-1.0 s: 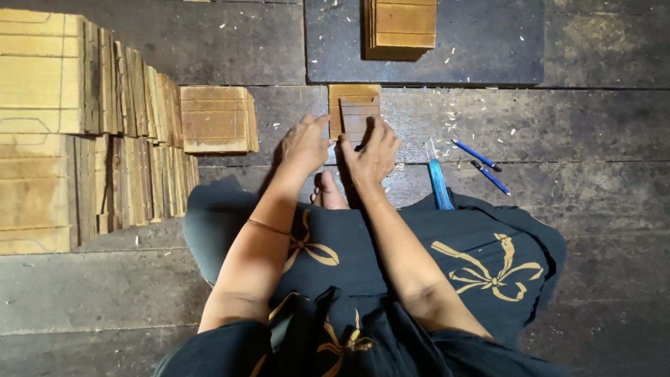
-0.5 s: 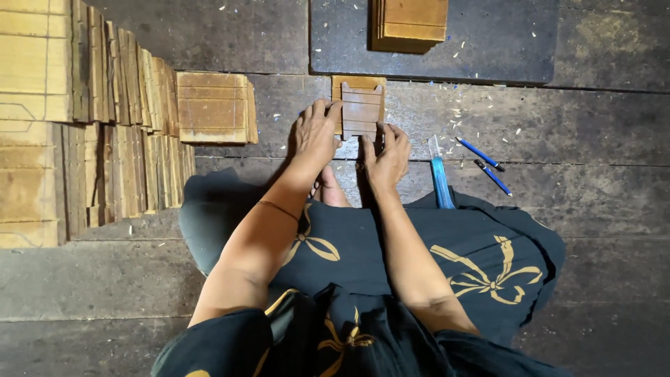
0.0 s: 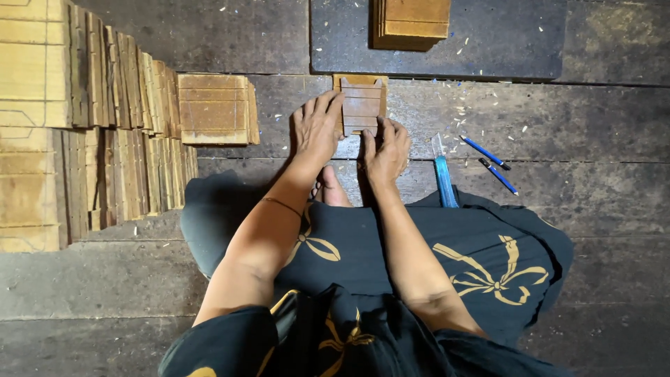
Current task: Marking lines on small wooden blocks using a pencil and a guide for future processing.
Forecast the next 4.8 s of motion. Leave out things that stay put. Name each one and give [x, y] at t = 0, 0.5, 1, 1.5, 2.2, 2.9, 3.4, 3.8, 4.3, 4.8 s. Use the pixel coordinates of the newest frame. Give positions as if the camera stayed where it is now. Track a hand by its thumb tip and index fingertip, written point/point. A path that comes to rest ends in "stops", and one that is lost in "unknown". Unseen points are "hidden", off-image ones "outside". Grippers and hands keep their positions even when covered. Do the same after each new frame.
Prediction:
blue mechanical pencil: hidden hidden hidden hidden [406, 135] [403, 133] [405, 165] [368, 194] [366, 174] [366, 153]
light blue utility knife: [443, 175] [443, 175] [443, 175] [443, 175] [443, 175] [443, 175] [443, 175] [441, 164] [428, 151] [439, 156]
left hand: [341, 136]/[343, 98] [352, 135]/[346, 94] [354, 133]/[346, 94] [356, 135]/[346, 94] [361, 137]/[358, 98] [361, 126]/[360, 100] [393, 143]/[397, 134] [373, 174]/[379, 163] [369, 157]/[374, 151] [371, 152]/[375, 142]
right hand: [366, 131]/[379, 119] [366, 128]/[380, 114] [368, 129]/[381, 115] [364, 131]/[381, 115] [395, 130]/[401, 124] [433, 119]/[407, 123] [402, 163]/[399, 154] [425, 176]/[452, 155] [414, 162]/[437, 143] [438, 155]/[459, 120]

